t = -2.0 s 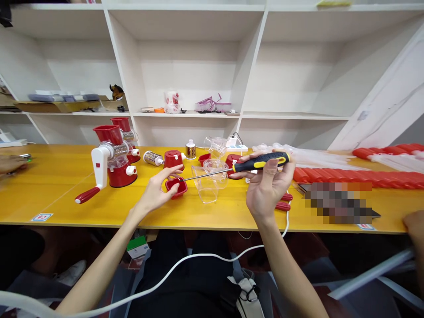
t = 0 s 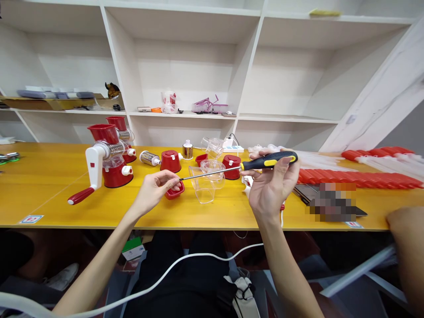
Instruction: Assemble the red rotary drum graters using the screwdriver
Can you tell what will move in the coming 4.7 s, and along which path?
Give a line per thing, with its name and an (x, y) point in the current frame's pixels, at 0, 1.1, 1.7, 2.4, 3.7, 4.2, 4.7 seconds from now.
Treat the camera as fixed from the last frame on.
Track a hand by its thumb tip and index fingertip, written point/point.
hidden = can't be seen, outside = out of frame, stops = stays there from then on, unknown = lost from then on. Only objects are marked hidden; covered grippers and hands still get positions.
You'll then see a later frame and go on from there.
black and yellow screwdriver: (254, 164) (256, 158) (260, 104) (248, 99) (233, 102) (230, 103) (228, 103)
left hand: (181, 180)/(179, 182) (192, 184)/(180, 162) (212, 185)/(197, 165) (211, 185)/(197, 164) (222, 185)/(211, 163) stops
right hand: (288, 155)/(282, 153) (293, 149)/(285, 151) (275, 69)/(286, 73) (251, 67)/(263, 69) (229, 83)/(230, 72) (233, 72)/(234, 68) (233, 67)/(231, 66)

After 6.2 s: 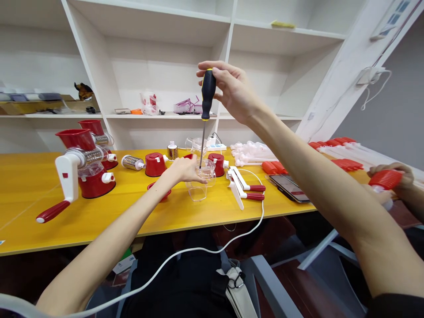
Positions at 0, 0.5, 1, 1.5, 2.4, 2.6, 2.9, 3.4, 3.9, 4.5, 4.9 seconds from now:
right hand: (209, 67)/(203, 70) (208, 71)/(201, 68) (207, 74)/(202, 69) (205, 71)/(203, 72) (206, 67)/(203, 71) (205, 71)/(206, 75) (206, 70)/(204, 70) (208, 68)/(207, 73) (207, 71)/(205, 72) stops

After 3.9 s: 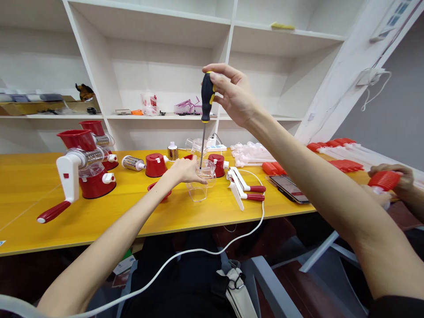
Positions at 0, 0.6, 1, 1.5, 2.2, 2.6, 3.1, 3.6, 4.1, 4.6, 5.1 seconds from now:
black and yellow screwdriver: (206, 107) (205, 107) (207, 106) (206, 106) (247, 83) (250, 150) (247, 149) (240, 158) (212, 175) (198, 182) (200, 179)
clear plastic grater housing: (200, 181) (200, 182) (200, 182) (200, 181) (199, 177) (194, 173) (205, 175) (197, 171) stops
left hand: (209, 185)/(195, 163) (209, 184)/(195, 163) (209, 184)/(195, 164) (209, 184)/(196, 163) (200, 183)/(196, 159) (181, 175)/(192, 156) (198, 174)/(195, 153) (167, 198)/(157, 176) (170, 201)/(169, 183) stops
right hand: (207, 73)/(206, 74) (206, 76)/(204, 74) (207, 73)/(212, 73) (205, 73)/(208, 74) (271, 44)/(273, 49) (285, 146)/(284, 149) (283, 146)/(274, 153) (270, 149)/(265, 146) (224, 177)/(224, 161) (200, 188)/(195, 172) (202, 184)/(200, 170)

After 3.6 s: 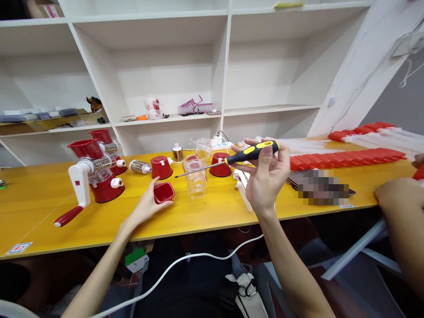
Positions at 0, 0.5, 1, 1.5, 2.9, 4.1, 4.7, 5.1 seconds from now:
black and yellow screwdriver: (238, 157) (204, 178) (191, 186) (193, 183) (213, 165) (218, 159) stops
left hand: (171, 200)/(161, 179) (174, 203)/(171, 186) (174, 203)/(171, 187) (174, 203)/(171, 186) (167, 192)/(168, 184) (157, 179)/(158, 185) stops
right hand: (270, 146)/(265, 142) (216, 179)/(216, 162) (195, 191)/(187, 176) (197, 187)/(192, 173) (228, 160)/(231, 151) (246, 151)/(246, 146) (242, 151)/(241, 147) (243, 152)/(242, 148)

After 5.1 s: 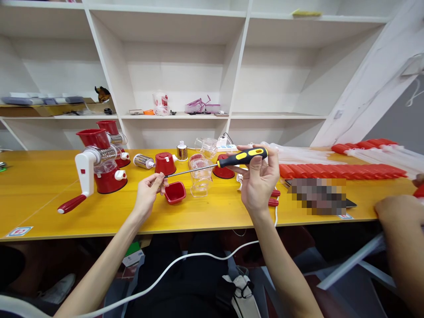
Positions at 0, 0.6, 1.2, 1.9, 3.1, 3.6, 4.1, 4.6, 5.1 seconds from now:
black and yellow screwdriver: (229, 161) (227, 161) (224, 164) (232, 160) (288, 111) (249, 102) (240, 100) (234, 99) (227, 103)
left hand: (166, 174)/(166, 181) (166, 173)/(165, 183) (163, 172)/(162, 181) (153, 168)/(158, 166) (209, 164)/(208, 154) (213, 157)/(213, 160) unknown
right hand: (258, 154)/(256, 150) (256, 156)/(254, 151) (248, 161)/(250, 153) (259, 156)/(261, 151) (330, 77)/(329, 81) (257, 65)/(263, 70) (241, 70)/(244, 70) (234, 71)/(234, 69) (223, 79)/(225, 79)

